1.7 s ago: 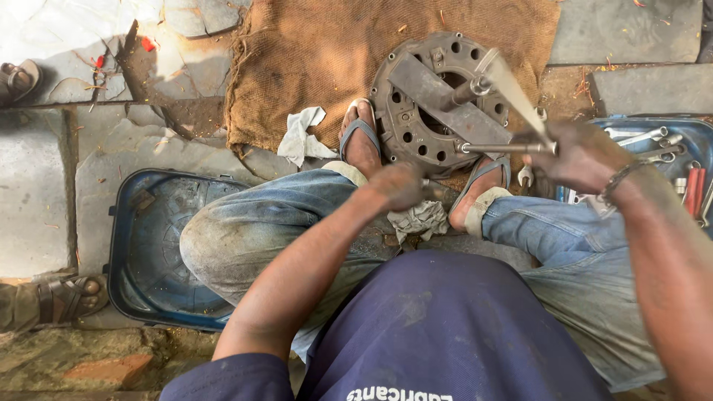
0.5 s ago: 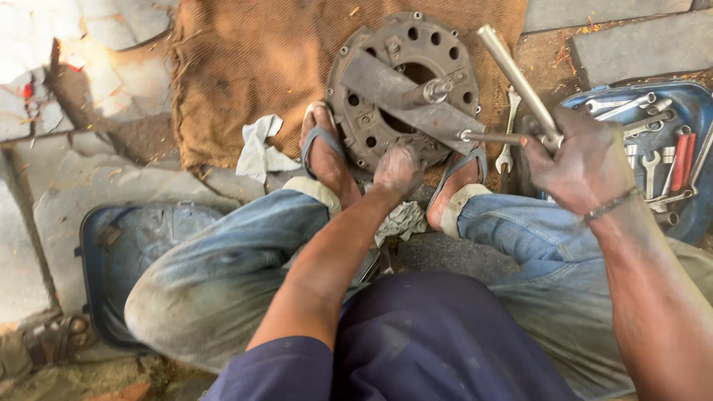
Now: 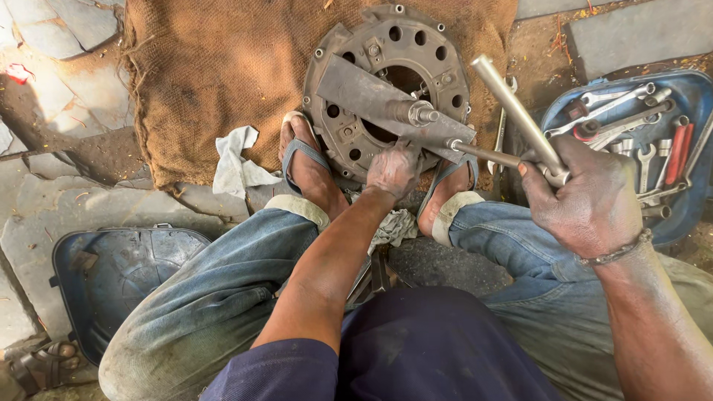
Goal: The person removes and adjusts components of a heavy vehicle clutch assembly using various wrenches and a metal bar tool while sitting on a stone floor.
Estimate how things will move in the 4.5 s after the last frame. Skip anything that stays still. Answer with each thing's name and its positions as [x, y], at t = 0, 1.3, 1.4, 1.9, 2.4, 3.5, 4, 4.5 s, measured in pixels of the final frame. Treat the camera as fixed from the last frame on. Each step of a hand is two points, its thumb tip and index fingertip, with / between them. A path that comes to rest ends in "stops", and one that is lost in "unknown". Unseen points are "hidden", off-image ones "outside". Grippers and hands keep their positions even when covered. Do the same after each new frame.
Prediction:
T-handle socket wrench: [556, 173] [567, 173] [567, 177] [564, 171] [559, 162] [548, 129] [521, 92] [506, 90]
left hand: [419, 156]/[415, 145] [422, 153]/[415, 147] [423, 155]/[413, 143] [421, 157]/[414, 146] [418, 147]/[416, 136] [426, 135]/[408, 106] [464, 125]/[451, 96] [544, 128]/[497, 95]
right hand: [528, 165]/[542, 162] [534, 164]/[544, 161] [534, 163]/[544, 160] [532, 160]/[543, 159] [536, 148]/[546, 147] [530, 127]/[543, 124] [499, 98]/[512, 92] [491, 99]/[500, 93]

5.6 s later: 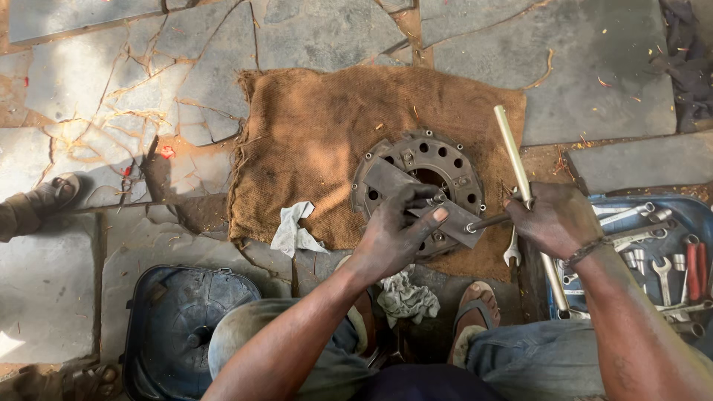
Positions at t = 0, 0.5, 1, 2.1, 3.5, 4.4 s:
T-handle socket wrench: [528, 204] [521, 221] [281, 213] [291, 220] [328, 209] [331, 210]
clutch pressure plate assembly with flat bar and shaft: [418, 192] [418, 192] [412, 193] [412, 202] [395, 194] [395, 194]
left hand: [444, 217]/[430, 197] [436, 255]/[437, 192] [243, 176]/[270, 196] [263, 184]/[284, 204] [312, 168]/[330, 185] [318, 169]/[333, 191]
right hand: [511, 205]/[532, 214] [493, 214]/[508, 208] [416, 164]/[429, 170] [419, 147]/[422, 165] [440, 229]/[450, 225] [444, 234]/[454, 232]

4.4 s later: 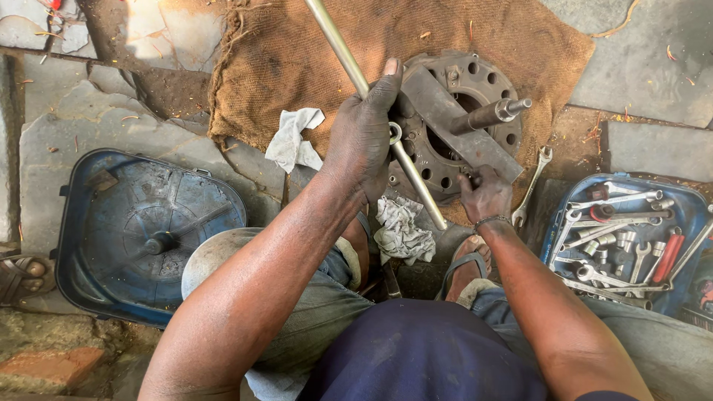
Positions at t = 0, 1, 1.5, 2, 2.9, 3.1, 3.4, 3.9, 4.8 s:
T-handle socket wrench: [391, 133] [388, 135] [390, 136] [389, 136] [390, 135] [391, 136] [402, 134] [465, 147] [593, 202]
small metal nut: hidden hidden hidden hidden [449, 168] [438, 168] [346, 220] [165, 323] [165, 323]
left hand: [392, 69]/[398, 107] [391, 71]/[396, 109] [391, 73]/[396, 110] [390, 75]/[398, 115] [392, 71]/[398, 112] [391, 71]/[399, 110] [405, 65]/[420, 116] [447, 90]/[446, 105] outside/[402, 11]
right hand: [464, 181]/[473, 181] [468, 174]/[472, 174] [471, 181]/[467, 167] [487, 164]/[492, 162] [462, 168]/[459, 163] [450, 169]/[444, 160] [398, 152]/[393, 147] [398, 141]/[393, 140] [569, 199]/[561, 197]

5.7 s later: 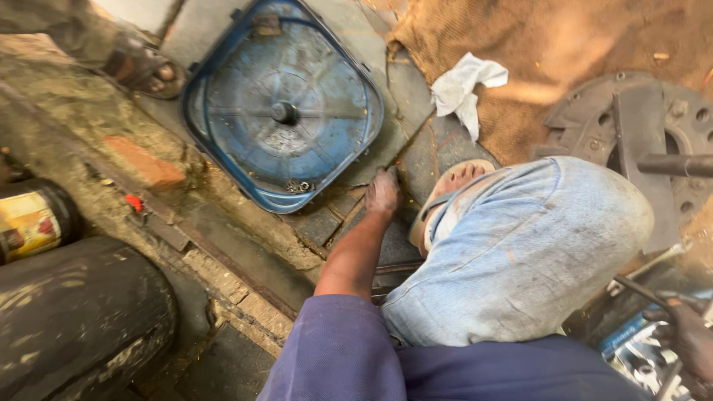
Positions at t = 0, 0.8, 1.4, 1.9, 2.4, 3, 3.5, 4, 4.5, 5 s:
T-handle socket wrench: [688, 323] outside outside outside outside outside outside outside outside outside
left hand: [393, 183]/[395, 175] [351, 145]/[340, 142] outside outside outside outside outside outside outside outside
right hand: [665, 298]/[653, 294] outside outside outside outside outside outside outside outside outside

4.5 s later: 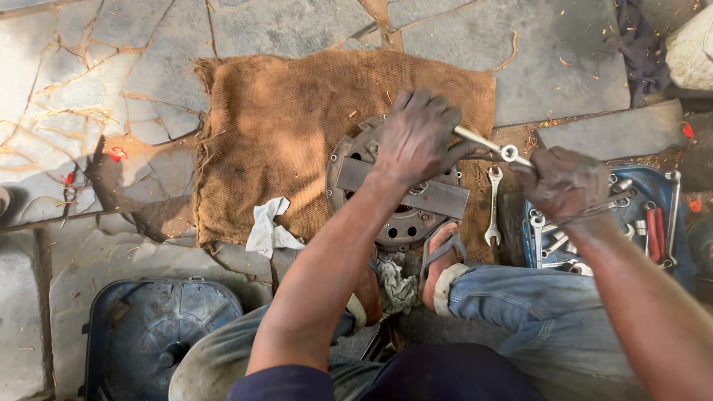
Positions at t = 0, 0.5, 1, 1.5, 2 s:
T-handle socket wrench: [509, 153] [494, 147] [515, 140] [518, 126] [499, 127]
left hand: [481, 156]/[447, 132] [497, 209]/[486, 207] [461, 190]/[470, 154] [469, 195]/[469, 188] [464, 112]/[485, 71]
right hand: [522, 163]/[542, 172] [502, 52]/[521, 24] [495, 107]/[513, 96] [489, 108]/[493, 93] [478, 124]/[496, 120]

